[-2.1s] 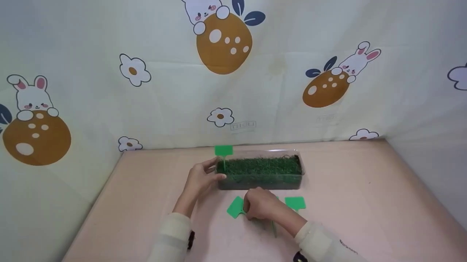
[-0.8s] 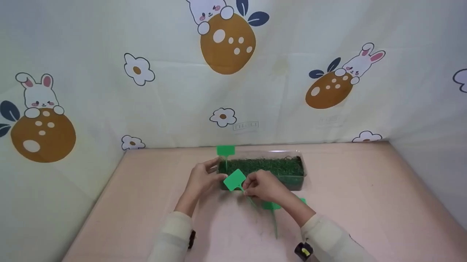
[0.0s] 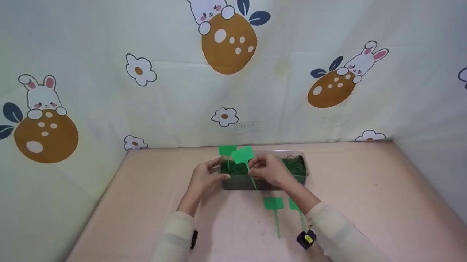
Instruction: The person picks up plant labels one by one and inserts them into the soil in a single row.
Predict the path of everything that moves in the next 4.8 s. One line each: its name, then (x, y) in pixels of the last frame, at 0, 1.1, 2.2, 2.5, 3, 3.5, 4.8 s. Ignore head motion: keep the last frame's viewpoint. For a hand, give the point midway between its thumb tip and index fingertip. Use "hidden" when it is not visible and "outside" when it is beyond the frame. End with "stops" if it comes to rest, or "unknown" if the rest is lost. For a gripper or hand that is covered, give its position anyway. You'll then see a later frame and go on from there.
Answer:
green T-shaped plant label: (244, 159) (246, 147) (248, 152) stops
right hand: (246, 172) (242, 155) (245, 161) (245, 163) (245, 165) (244, 166) (244, 161)

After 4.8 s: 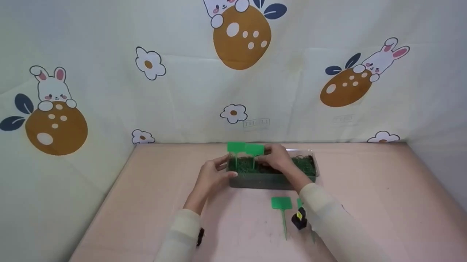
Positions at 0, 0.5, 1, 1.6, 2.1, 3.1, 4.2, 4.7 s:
right hand: (252, 159) (257, 157) (263, 156) (269, 156) (271, 157) (273, 173) (277, 189) (279, 197)

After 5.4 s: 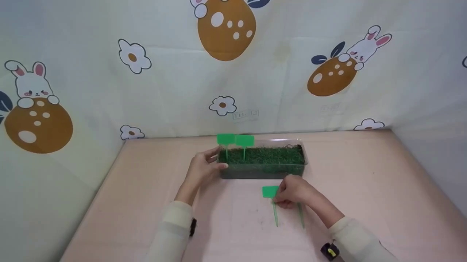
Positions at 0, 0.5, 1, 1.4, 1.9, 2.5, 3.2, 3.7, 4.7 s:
green T-shaped plant label: (271, 196) (272, 196) (270, 198) (267, 197) (268, 196) (267, 188) (267, 167) (267, 141) (266, 139)
right hand: (273, 203) (271, 208) (274, 207) (271, 205) (272, 203) (271, 196) (269, 178) (266, 153) (259, 145)

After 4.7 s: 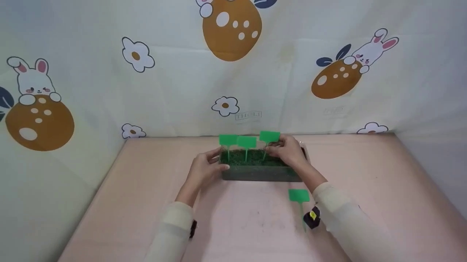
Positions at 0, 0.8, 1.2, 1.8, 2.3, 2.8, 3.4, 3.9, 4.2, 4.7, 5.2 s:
right hand: (262, 147) (263, 149) (263, 151) (264, 153) (264, 154) (264, 155) (264, 155) (271, 154) (270, 153) (272, 152) (274, 152)

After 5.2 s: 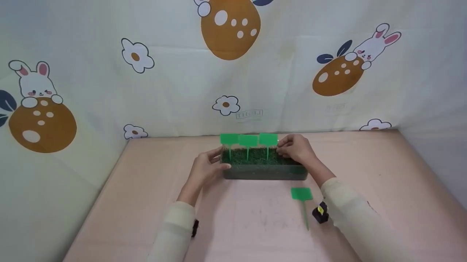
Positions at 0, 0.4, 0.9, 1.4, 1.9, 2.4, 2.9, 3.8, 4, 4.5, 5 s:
right hand: (275, 150) (277, 150) (280, 149) (282, 150) (283, 151) (288, 155) (291, 163) (301, 196) (304, 203) (302, 210) (302, 210)

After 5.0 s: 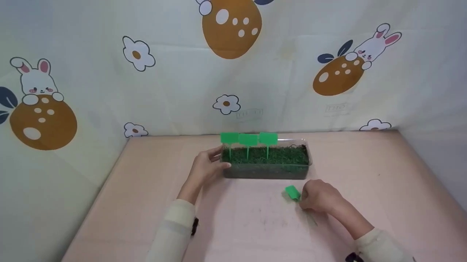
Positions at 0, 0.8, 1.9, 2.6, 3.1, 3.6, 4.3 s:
green T-shaped plant label: (296, 196) (294, 186) (295, 152) (292, 136) (292, 134) (290, 139) (290, 142)
right hand: (302, 209) (298, 198) (294, 164) (289, 145) (287, 142) (287, 147) (287, 151)

